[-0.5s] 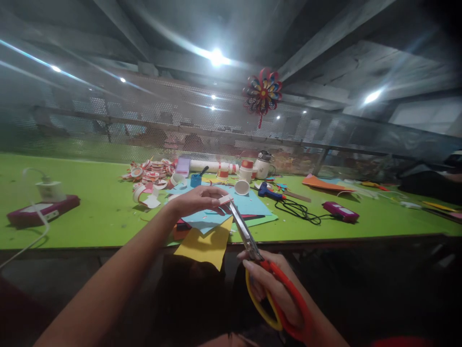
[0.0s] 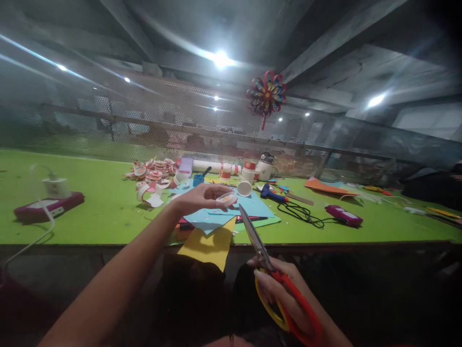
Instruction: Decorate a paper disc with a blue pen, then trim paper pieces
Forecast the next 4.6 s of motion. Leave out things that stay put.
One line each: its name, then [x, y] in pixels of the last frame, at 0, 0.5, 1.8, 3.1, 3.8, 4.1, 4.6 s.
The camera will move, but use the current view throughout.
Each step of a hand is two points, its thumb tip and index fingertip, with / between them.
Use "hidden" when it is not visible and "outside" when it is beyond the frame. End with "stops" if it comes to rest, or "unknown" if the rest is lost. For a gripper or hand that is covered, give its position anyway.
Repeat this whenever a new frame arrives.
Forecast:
scissors with red and yellow handles: [267, 267] [272, 273] [264, 295] [265, 300] [265, 302] [264, 298] [267, 301]
paper cup base disc: [227, 199] [231, 203] [239, 226] [236, 224] [233, 225] stops
left hand: [227, 208]/[236, 194] [230, 216]/[238, 194] [242, 243]/[239, 216] [241, 236]/[236, 218] stops
right hand: [258, 271]/[250, 269] [261, 279]/[256, 265] [250, 295]/[247, 278] [251, 291]/[248, 276] [250, 294]/[247, 277] [251, 294]/[247, 276] [252, 294]/[249, 280]

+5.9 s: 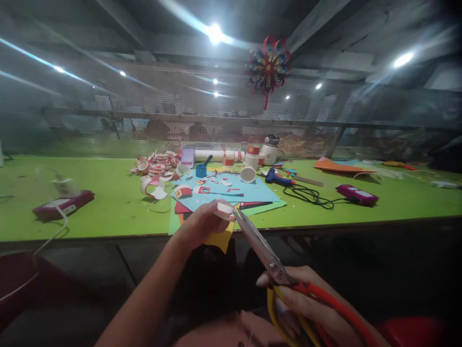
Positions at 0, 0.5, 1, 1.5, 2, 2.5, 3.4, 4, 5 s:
scissors with red and yellow handles: [280, 277] [281, 281] [282, 282] [283, 281] [283, 282] [284, 285] [281, 288] [290, 290] [285, 285]
paper cup base disc: [225, 210] [226, 215] [228, 219] [227, 220] [229, 216] [226, 210] [233, 215] [225, 216] [229, 218]
left hand: [219, 200]/[231, 217] [223, 207]/[234, 221] [225, 209]/[235, 225] [227, 207]/[234, 228] [227, 206]/[229, 225] [221, 204]/[236, 214] [229, 214]/[237, 213] [233, 218]/[230, 212] [235, 217]/[229, 212]
right hand: [297, 301]/[276, 281] [289, 295]/[270, 286] [292, 297]/[270, 293] [283, 296]/[269, 304] [270, 289]/[262, 289] [274, 300]/[259, 283] [271, 301]/[258, 297] [281, 304]/[267, 295] [276, 291]/[278, 302]

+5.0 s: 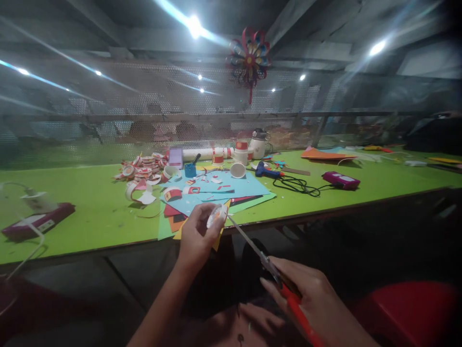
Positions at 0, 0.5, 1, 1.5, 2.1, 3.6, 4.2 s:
scissors with red and yellow handles: [276, 275] [283, 269] [284, 263] [289, 254] [296, 257] [276, 275] [277, 271]
paper cup base disc: [217, 217] [220, 218] [222, 218] [225, 219] [228, 221] [213, 213] [215, 215]
left hand: [223, 215]/[218, 211] [227, 219]/[219, 211] [229, 222]/[221, 212] [233, 223]/[221, 214] [235, 221]/[226, 217] [222, 225]/[209, 204] [221, 227]/[209, 206]
right hand: [268, 282]/[270, 292] [290, 280]/[269, 253] [299, 276]/[274, 248] [309, 262]/[282, 236] [311, 259]/[288, 237] [269, 283]/[264, 292] [277, 283]/[261, 272]

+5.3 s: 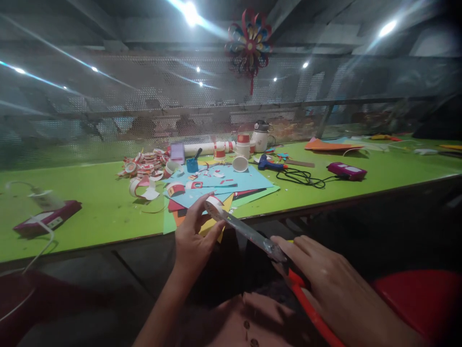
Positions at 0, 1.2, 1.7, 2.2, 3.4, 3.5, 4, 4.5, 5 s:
scissors with red and yellow handles: [282, 258] [280, 261] [279, 260] [279, 260] [279, 261] [282, 260] [274, 211] [269, 222] [263, 228]
paper cup base disc: [215, 208] [216, 213] [216, 212] [216, 212] [216, 215] [216, 215] [235, 229] [241, 236] [240, 236]
left hand: [222, 220]/[209, 197] [227, 221]/[210, 204] [227, 221]/[209, 203] [226, 221]/[209, 203] [226, 224]/[209, 205] [225, 223]/[211, 205] [244, 242]/[238, 215] [246, 250]/[243, 219] [246, 248]/[242, 219]
right hand: [300, 274]/[270, 243] [298, 275]/[270, 245] [297, 274]/[266, 247] [294, 272]/[267, 244] [291, 272]/[267, 252] [291, 270]/[270, 258] [263, 221]/[256, 214] [250, 234]/[241, 213] [253, 237]/[242, 219]

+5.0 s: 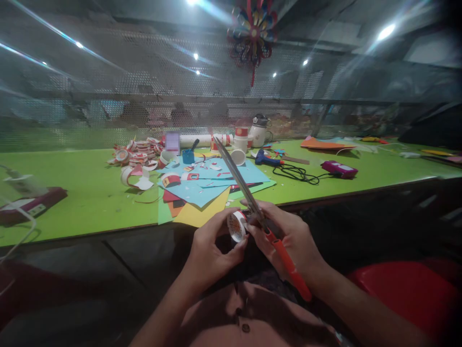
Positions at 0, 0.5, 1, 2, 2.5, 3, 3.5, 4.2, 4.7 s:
scissors with red and yellow handles: [261, 220] [280, 259] [275, 257] [274, 262] [279, 271] [280, 235] [253, 226] [255, 222] [267, 213]
paper cup base disc: [238, 227] [213, 206] [212, 208] [214, 210] [214, 213] [221, 217] [230, 225] [230, 226] [223, 226]
left hand: [243, 239]/[240, 210] [221, 219]/[210, 195] [218, 221]/[207, 195] [220, 222]/[208, 198] [218, 225]/[210, 199] [228, 227]/[221, 201] [234, 237]/[232, 210] [235, 236]/[232, 211] [226, 235]/[228, 210]
right hand: [251, 228]/[241, 210] [281, 278]/[264, 254] [279, 272]/[259, 248] [275, 274]/[258, 247] [266, 286]/[254, 273] [265, 244]/[255, 229] [244, 227]/[235, 208] [242, 231]/[235, 207] [250, 223]/[245, 206]

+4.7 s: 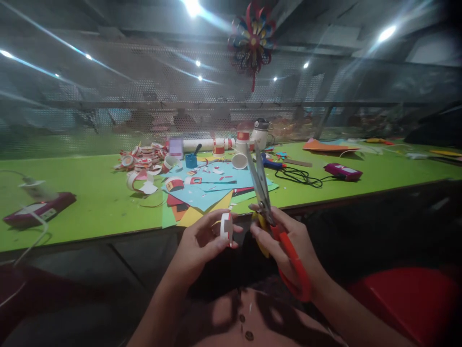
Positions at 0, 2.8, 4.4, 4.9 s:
scissors with red and yellow handles: [269, 217] hidden [281, 281] hidden
paper cup base disc: [227, 229] [224, 221] [215, 226] [210, 223]
left hand: [229, 239]/[231, 213] [223, 223]/[230, 210] [211, 225]/[226, 215] [201, 218]/[221, 210]

